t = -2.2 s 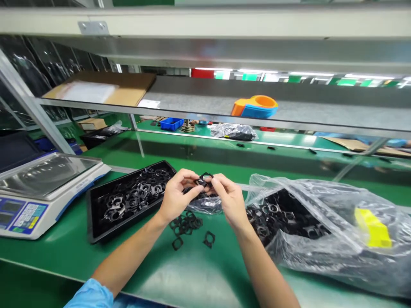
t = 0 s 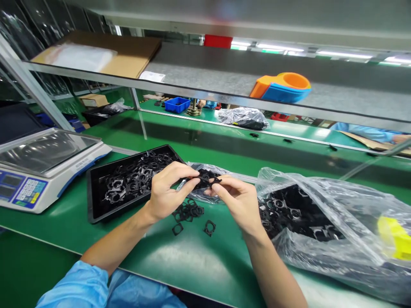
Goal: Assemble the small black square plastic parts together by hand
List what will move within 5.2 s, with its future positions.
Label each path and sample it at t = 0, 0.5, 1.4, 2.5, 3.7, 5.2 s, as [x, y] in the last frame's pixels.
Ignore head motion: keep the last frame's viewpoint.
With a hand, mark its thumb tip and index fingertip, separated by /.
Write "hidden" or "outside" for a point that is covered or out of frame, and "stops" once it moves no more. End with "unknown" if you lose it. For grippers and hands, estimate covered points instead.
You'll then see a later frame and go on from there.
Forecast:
black square plastic frame assembly: [207, 179] [205, 181] [205, 182] [206, 185] [213, 188] [209, 190]
left hand: [198, 177]/[199, 175] [200, 179]/[202, 178] [199, 179]/[201, 178] [199, 183]/[199, 184] [196, 184]/[208, 184] [199, 186]/[204, 186]
right hand: [210, 183]/[209, 183] [209, 185]/[203, 183] [208, 187]/[202, 186] [210, 189]/[204, 190] [213, 185]/[216, 198] [217, 193]/[210, 196]

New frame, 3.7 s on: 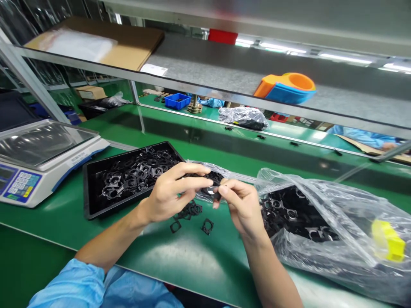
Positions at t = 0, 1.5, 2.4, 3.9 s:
left hand: [198, 183]/[210, 184] [201, 185]/[206, 186] [208, 185]/[208, 191] [209, 189]/[206, 193]
right hand: [216, 184]/[217, 198] [218, 192]/[211, 196] [216, 184]/[210, 192] [211, 194]/[211, 193]

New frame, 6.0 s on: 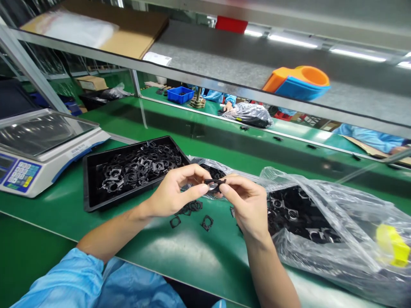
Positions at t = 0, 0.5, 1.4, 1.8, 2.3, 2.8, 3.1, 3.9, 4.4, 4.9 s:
black square plastic frame assembly: [215, 184] [216, 185] [212, 185] [215, 182] [215, 182] [217, 187] [219, 192] [218, 190] [216, 191] [217, 195]
left hand: [211, 187]/[211, 184] [212, 186]/[213, 186] [212, 187]/[215, 180] [210, 180]/[209, 178] [214, 181]/[210, 182] [217, 191]/[209, 193] [218, 198]/[215, 197] [216, 191]/[213, 187] [215, 193]/[211, 192] [214, 197]/[211, 193]
right hand: [218, 183]/[219, 184] [217, 185]/[218, 188] [217, 186]/[214, 191] [217, 185]/[214, 187] [219, 184]/[214, 188] [222, 189]/[220, 193] [223, 198]/[222, 203] [221, 188]/[222, 198] [219, 190]/[218, 189] [221, 189]/[218, 193]

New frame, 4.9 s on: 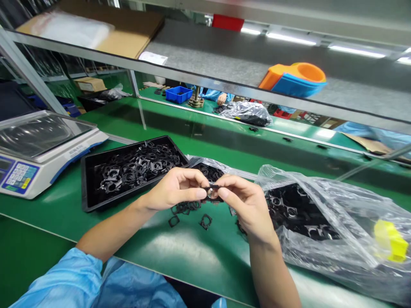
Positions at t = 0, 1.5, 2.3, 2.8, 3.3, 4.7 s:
black square plastic frame assembly: [213, 192] [211, 182] stops
left hand: [209, 194]/[207, 191] [206, 181]/[210, 176] [201, 182]/[211, 179] [206, 184]/[212, 176] [205, 182]/[208, 174] [205, 180]/[203, 182]
right hand: [215, 186]/[213, 190] [216, 183]/[210, 178] [216, 181]/[217, 177] [211, 184]/[221, 192] [212, 183]/[213, 185] [211, 186]/[212, 186]

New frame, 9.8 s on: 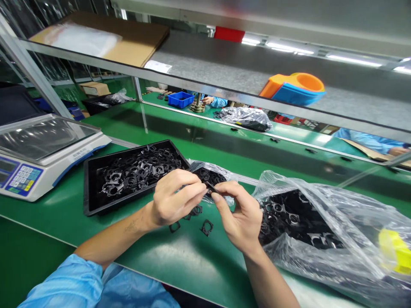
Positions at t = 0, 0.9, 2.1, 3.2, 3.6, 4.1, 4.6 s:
black square plastic frame assembly: [210, 187] [211, 188] [213, 185] [203, 180] hidden hidden hidden
black square plastic part with round hole: [207, 228] [207, 228] [207, 228] [207, 228] [207, 228] [205, 225] [187, 211]
left hand: [205, 186]/[207, 188] [205, 186]/[206, 189] [209, 186]/[206, 183] [201, 180]/[197, 171] [132, 165]/[130, 160] [171, 218]/[173, 217] [158, 200]/[158, 196]
right hand: [215, 191]/[212, 192] [215, 192]/[211, 193] [216, 189]/[214, 185] [241, 191]/[240, 189] [226, 212]/[220, 212] [204, 233]/[203, 221] [173, 214]/[175, 195]

